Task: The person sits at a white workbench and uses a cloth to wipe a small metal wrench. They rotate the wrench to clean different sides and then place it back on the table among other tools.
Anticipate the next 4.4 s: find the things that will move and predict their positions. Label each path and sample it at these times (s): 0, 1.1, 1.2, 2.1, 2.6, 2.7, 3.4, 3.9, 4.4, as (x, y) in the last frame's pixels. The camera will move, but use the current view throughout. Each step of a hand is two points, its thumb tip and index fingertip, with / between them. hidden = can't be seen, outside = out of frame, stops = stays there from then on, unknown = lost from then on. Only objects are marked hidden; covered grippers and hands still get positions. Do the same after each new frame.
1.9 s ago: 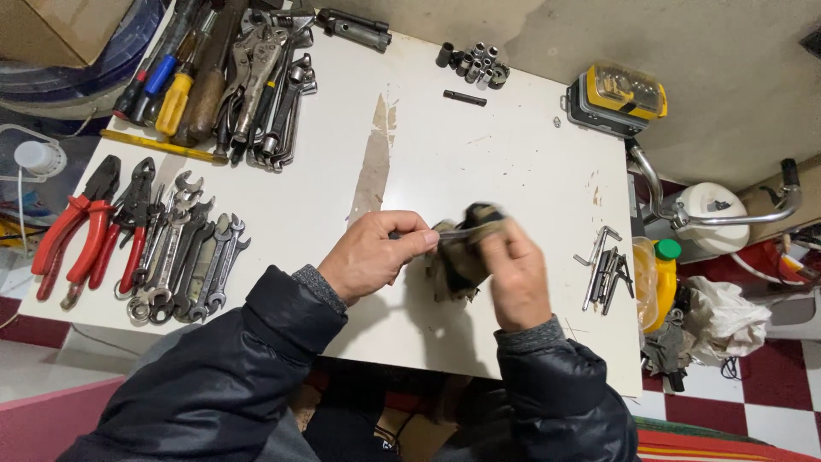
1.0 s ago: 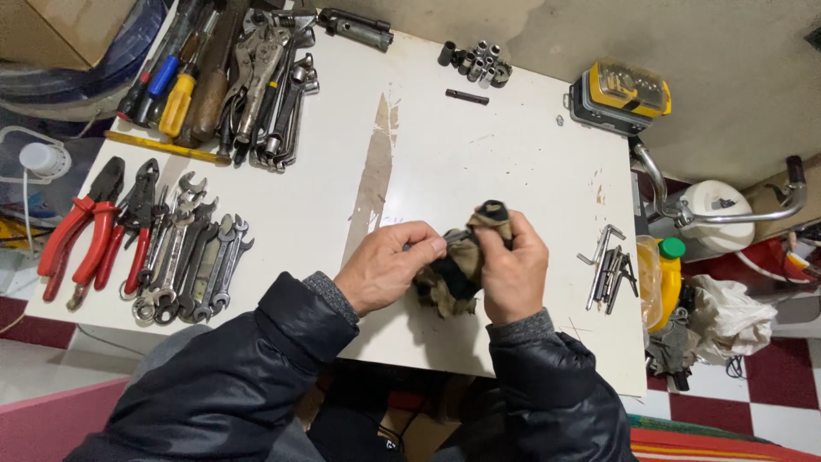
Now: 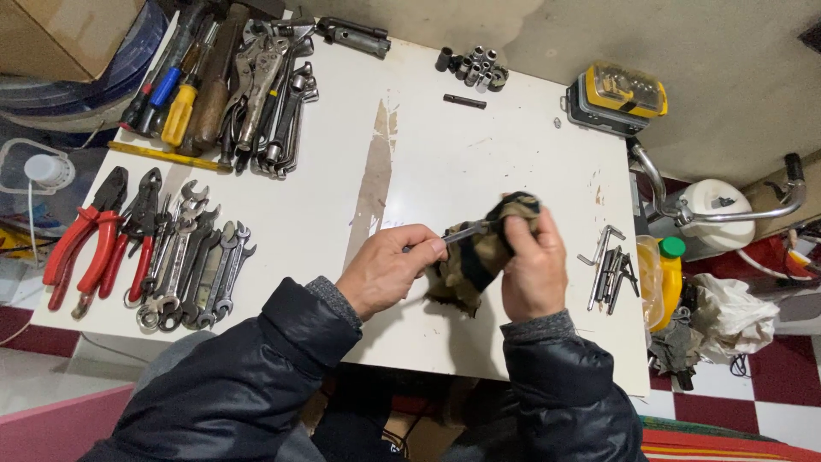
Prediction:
small dark open-end wrench: (453, 237) (441, 226) (448, 231) (415, 188) (426, 194) (428, 196) (410, 191) (474, 265) (463, 250)
khaki and black striped cloth: (475, 257) (487, 251) (480, 253) (458, 250) (466, 266) (454, 277) (412, 270) (486, 246) (448, 279)
left hand: (438, 241)/(443, 255) (434, 231)/(438, 239) (442, 235)/(445, 242) (403, 190)/(411, 203) (413, 195)/(419, 208) (415, 198)/(421, 208) (400, 196)/(404, 204) (467, 273)/(473, 269) (455, 257)/(459, 270)
right hand: (510, 213)/(509, 202) (535, 207)/(513, 197) (530, 208)/(501, 199) (486, 247)/(496, 239) (534, 226)/(484, 254) (509, 231)/(469, 262) (453, 282)/(451, 271) (521, 232)/(519, 222) (477, 253)/(468, 224)

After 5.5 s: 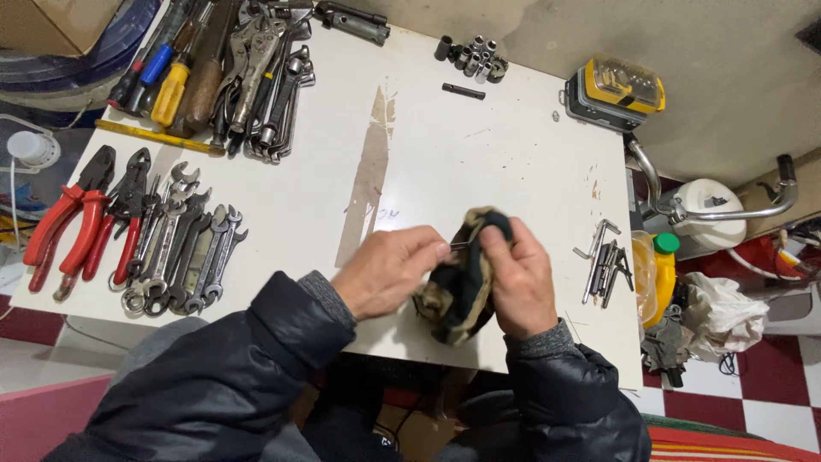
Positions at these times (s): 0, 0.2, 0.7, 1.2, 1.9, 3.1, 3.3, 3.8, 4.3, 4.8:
small dark open-end wrench: (457, 244) (460, 245) (452, 243) (437, 245) (458, 220) (466, 223) (474, 214) (472, 216) stops
khaki and black striped cloth: (464, 280) (467, 281) (467, 281) (459, 287) (442, 266) (457, 251) (442, 264) (442, 267) stops
left hand: (440, 245)/(450, 262) (442, 250)/(449, 264) (435, 238)/(435, 259) (422, 234)/(418, 252) (437, 240)/(446, 257) (432, 248)/(444, 253) stops
right hand: (486, 216)/(473, 223) (490, 214)/(482, 221) (473, 223)/(469, 248) (455, 250)/(463, 269) (470, 222)/(455, 217) (467, 209)/(467, 218) (449, 227)/(452, 231) (448, 233)/(453, 233) (448, 237)/(450, 231) (456, 227)/(453, 228)

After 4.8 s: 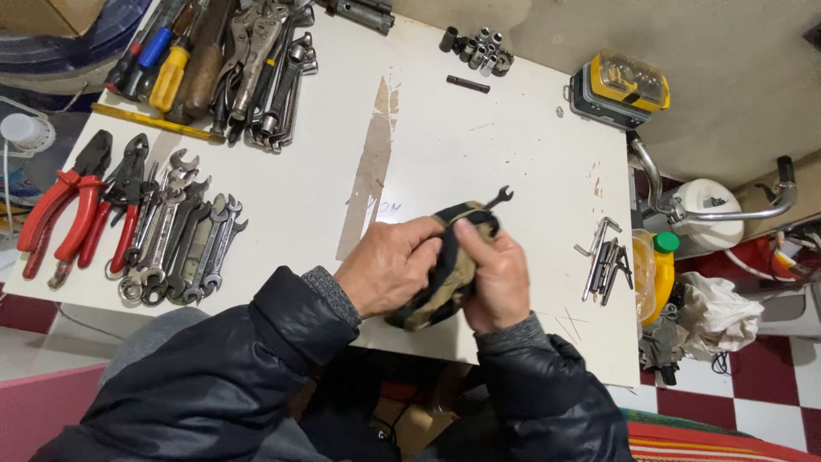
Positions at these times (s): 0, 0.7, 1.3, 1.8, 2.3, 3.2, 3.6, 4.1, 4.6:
small dark open-end wrench: (475, 214) (464, 237) (468, 227) (473, 227) (460, 224) (444, 204) (471, 221) stops
khaki and black striped cloth: (446, 266) (472, 249) (462, 251) (464, 255) (448, 279) (463, 254) (450, 265) stops
left hand: (436, 239)/(448, 246) (446, 254)/(459, 261) (444, 255)/(454, 262) (445, 257)/(457, 262) (437, 231)/(431, 225) (418, 202)/(420, 209) (441, 234)/(445, 241) (441, 240)/(448, 252) (441, 241)/(452, 252)
right hand: (460, 221)/(457, 223) (489, 202)/(487, 213) (473, 210)/(473, 217) (471, 219)/(472, 226) (441, 233)/(445, 237) (497, 206)/(475, 217) (464, 210)/(459, 217) (459, 215)/(458, 221) (456, 213)/(456, 218)

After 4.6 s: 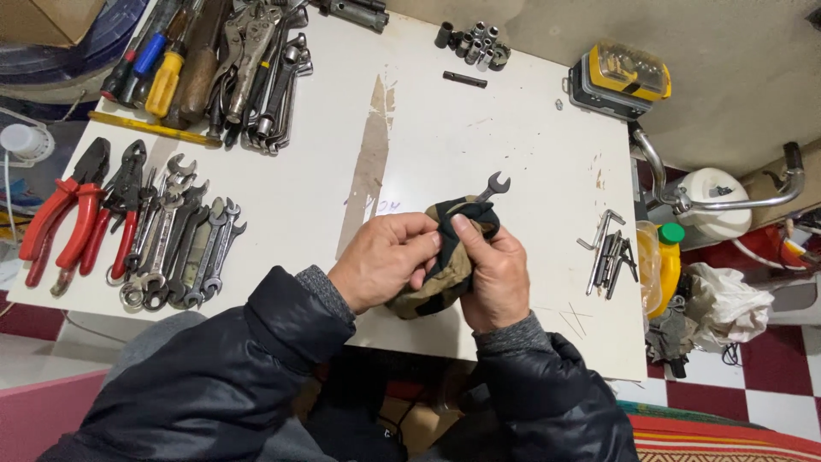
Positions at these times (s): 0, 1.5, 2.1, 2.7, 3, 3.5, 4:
small dark open-end wrench: (470, 212) (467, 223) (471, 220) (468, 217) (472, 218) (479, 219) (471, 233)
khaki and black striped cloth: (445, 261) (456, 252) (464, 248) (465, 246) (455, 252) (457, 260) (474, 252)
left hand: (438, 238)/(449, 248) (434, 242)/(434, 255) (442, 237)/(443, 245) (443, 235)/(441, 255) (448, 236)/(449, 249) (446, 239)/(453, 259) (450, 248)/(463, 264)
right hand: (452, 209)/(452, 215) (473, 201)/(468, 216) (482, 200)/(477, 213) (480, 203)/(464, 208) (471, 213)/(449, 212) (472, 225)/(461, 215) (502, 213)/(479, 201)

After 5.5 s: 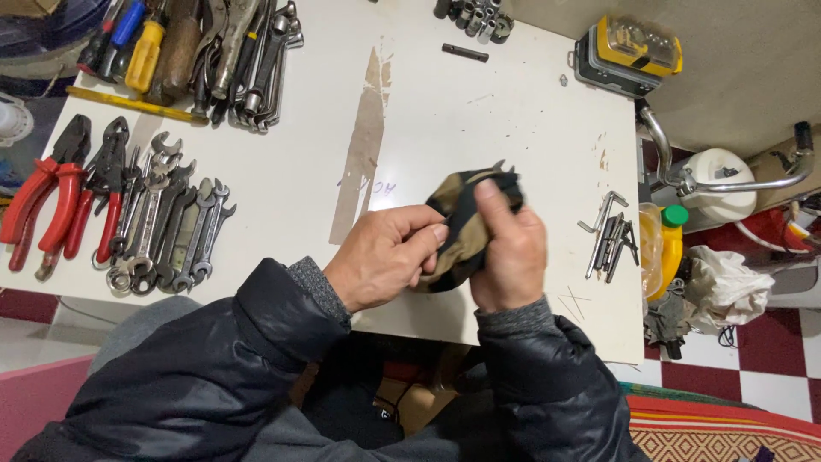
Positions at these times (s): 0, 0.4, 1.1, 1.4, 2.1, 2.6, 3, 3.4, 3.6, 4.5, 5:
small dark open-end wrench: (467, 205) (463, 205) (460, 196) (462, 202) (460, 197) (449, 192) (443, 210) (452, 209) (450, 206) (460, 205) (462, 193)
khaki and black striped cloth: (463, 228) (462, 229) (435, 255) (449, 238) (442, 257) (450, 236) (451, 240) (464, 238) (457, 239) (457, 243) (445, 252)
left hand: (439, 232)/(452, 246) (436, 227)/(448, 244) (431, 226)/(439, 247) (433, 229)/(446, 245) (428, 224)/(437, 242) (427, 209)/(439, 214) (427, 217)/(441, 228) (430, 223)/(445, 232) (431, 222)/(447, 228) (435, 221)/(449, 236) (426, 216)/(435, 236)
right hand: (478, 175)/(469, 187) (480, 183)/(476, 192) (443, 199)/(442, 213) (462, 184)/(459, 198) (443, 207)/(447, 217) (470, 191)/(482, 166) (457, 201)/(469, 184) (479, 195)/(492, 182) (480, 191)/(494, 178) (461, 193)/(481, 186) (448, 214)/(462, 199)

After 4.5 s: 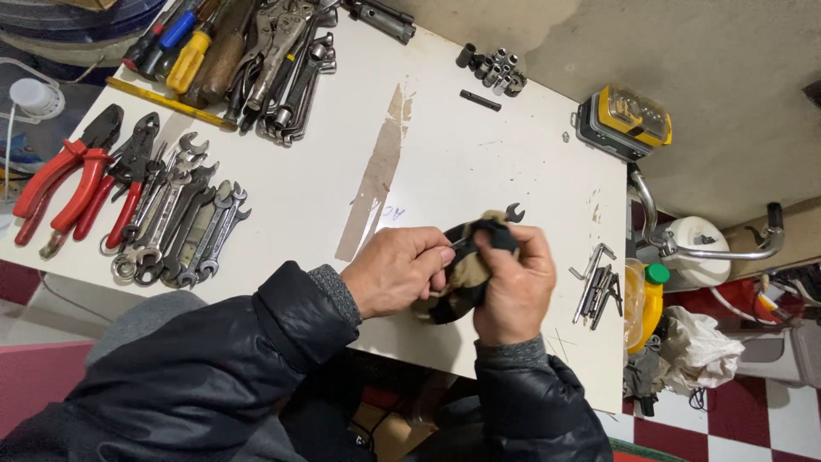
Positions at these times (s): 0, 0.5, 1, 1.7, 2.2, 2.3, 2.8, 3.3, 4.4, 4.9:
small dark open-end wrench: (470, 237) (473, 226) (463, 242) (471, 241) (466, 246) (469, 238) (465, 248) (472, 244) (429, 213) (448, 240)
khaki and black striped cloth: (463, 272) (450, 279) (468, 271) (492, 261) (471, 275) (495, 261) (471, 271) (475, 265) (437, 307) (450, 294)
left hand: (445, 249)/(455, 265) (438, 243)/(443, 264) (440, 250)/(451, 267) (440, 255)/(451, 272) (440, 256)/(449, 275) (435, 253)/(447, 272) (443, 262)/(429, 277) (443, 258)/(449, 257) (441, 219)/(445, 236) (442, 253)/(445, 272)
right hand: (472, 226)/(492, 223) (458, 244)/(472, 232) (488, 229)/(490, 215) (511, 226)/(512, 214) (491, 234)/(492, 219) (520, 225)/(522, 212) (491, 225)/(495, 215) (521, 222)/(520, 215) (447, 250)/(446, 242) (461, 248)/(461, 227)

